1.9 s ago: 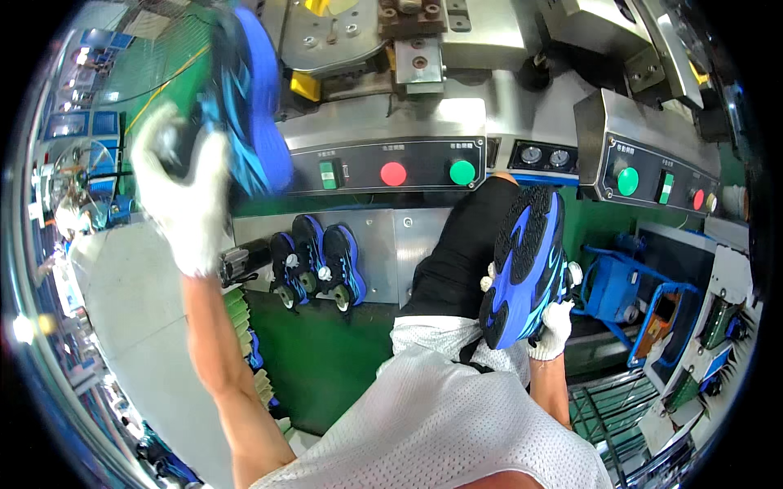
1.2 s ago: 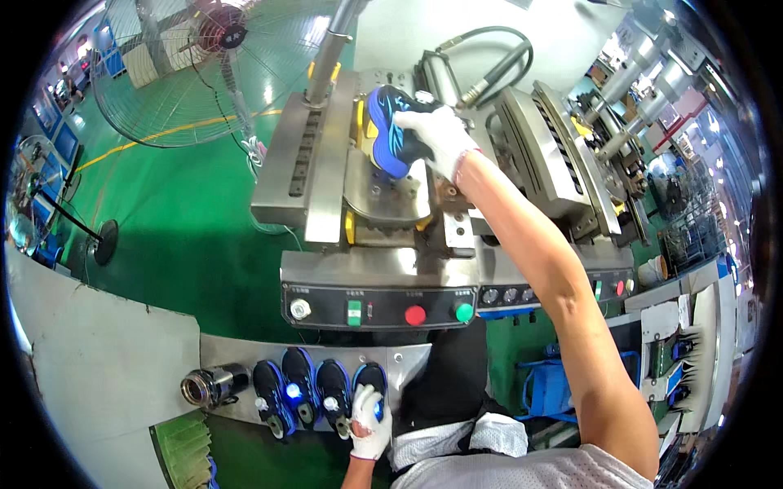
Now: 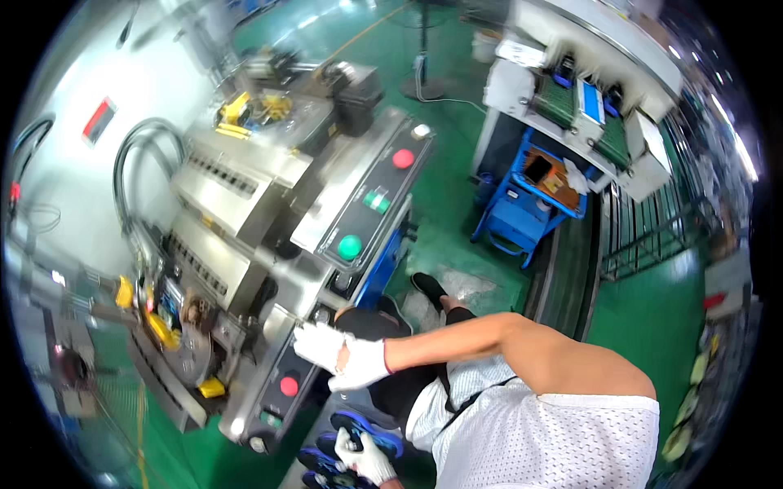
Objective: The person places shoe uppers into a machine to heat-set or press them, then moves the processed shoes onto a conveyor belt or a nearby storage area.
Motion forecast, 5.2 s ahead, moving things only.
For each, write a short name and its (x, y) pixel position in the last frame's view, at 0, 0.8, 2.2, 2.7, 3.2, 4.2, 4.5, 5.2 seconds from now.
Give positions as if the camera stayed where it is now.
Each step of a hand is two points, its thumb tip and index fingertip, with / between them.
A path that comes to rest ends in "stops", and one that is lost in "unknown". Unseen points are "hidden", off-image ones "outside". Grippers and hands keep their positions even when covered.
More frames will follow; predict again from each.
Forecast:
black and blue sneaker: (366, 434) (572, 175) hidden hidden hidden hidden hidden hidden
black and blue sneaker: hidden hidden outside outside (389, 470) (472, 242) (462, 222) (276, 126)
black and blue sneaker: hidden (305, 120) hidden hidden hidden (297, 121) (316, 78) (386, 348)
left hand: (364, 435)/(349, 432) (516, 301)/(510, 273) outside outside (404, 459)/(373, 443) (264, 126)/(265, 121) (255, 110)/(254, 98) (390, 370)/(391, 360)
right hand: (336, 382)/(303, 345) (565, 191)/(576, 186) (354, 467)/(319, 469) (350, 465)/(324, 469) (385, 418)/(385, 426) (496, 265)/(486, 262) (484, 251)/(473, 238) (273, 125)/(286, 112)

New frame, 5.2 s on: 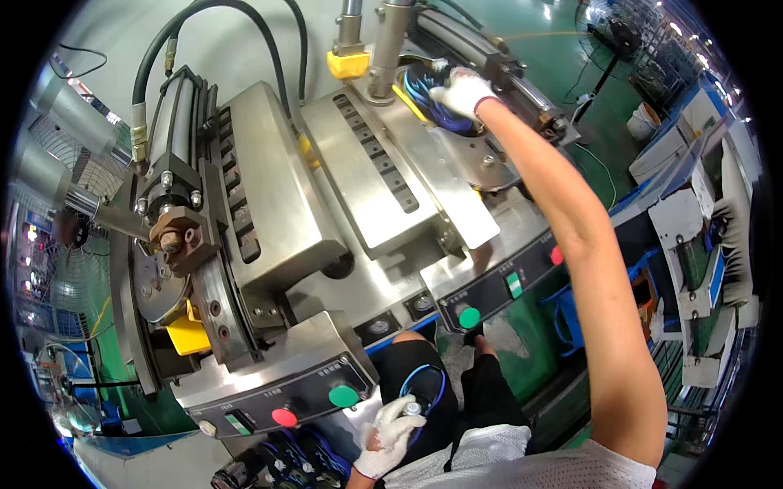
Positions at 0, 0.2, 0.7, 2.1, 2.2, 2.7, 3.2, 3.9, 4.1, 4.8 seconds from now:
black and blue sneaker: (438, 98) (428, 95) (465, 108) hidden hidden hidden hidden hidden hidden hidden
black and blue sneaker: (420, 399) (404, 388) (496, 437) hidden hidden hidden hidden hidden hidden hidden
black and blue sneaker: hidden hidden hidden outside outside outside outside outside outside (448, 427)
left hand: (413, 427)/(422, 422) (411, 426)/(420, 422) (408, 415)/(413, 418) (456, 425)/(460, 413) (437, 432)/(440, 421) outside outside outside outside (197, 256)/(173, 236)
right hand: (433, 92)/(452, 84) (418, 105)/(437, 99) (420, 321)/(449, 255) unknown

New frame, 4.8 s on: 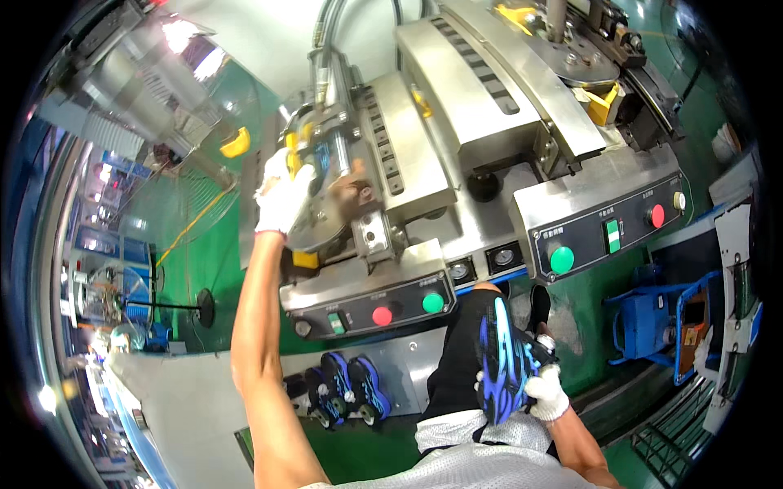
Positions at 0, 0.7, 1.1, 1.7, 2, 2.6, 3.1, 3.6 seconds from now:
black and blue sneaker: (313, 159) (262, 231) (399, 379) (411, 373) (410, 374) (392, 376) (374, 373) (385, 360)
black and blue sneaker: (505, 361) (495, 338) (411, 337) (335, 141) (336, 144) (275, 189) (275, 189) hidden
left hand: (307, 171)/(286, 153) (252, 240)/(225, 229) (396, 396)/(375, 385) (418, 392)/(396, 386) (421, 392)/(398, 384) (395, 394)/(373, 381) (371, 402)/(348, 393) (371, 397)/(346, 395)
right hand: (522, 387)/(501, 354) (529, 368)/(524, 334) (459, 347)/(453, 311) (323, 143)/(332, 124) (329, 142)/(342, 125) (424, 311)/(414, 284) (368, 408)/(357, 378) (381, 387)/(378, 367)

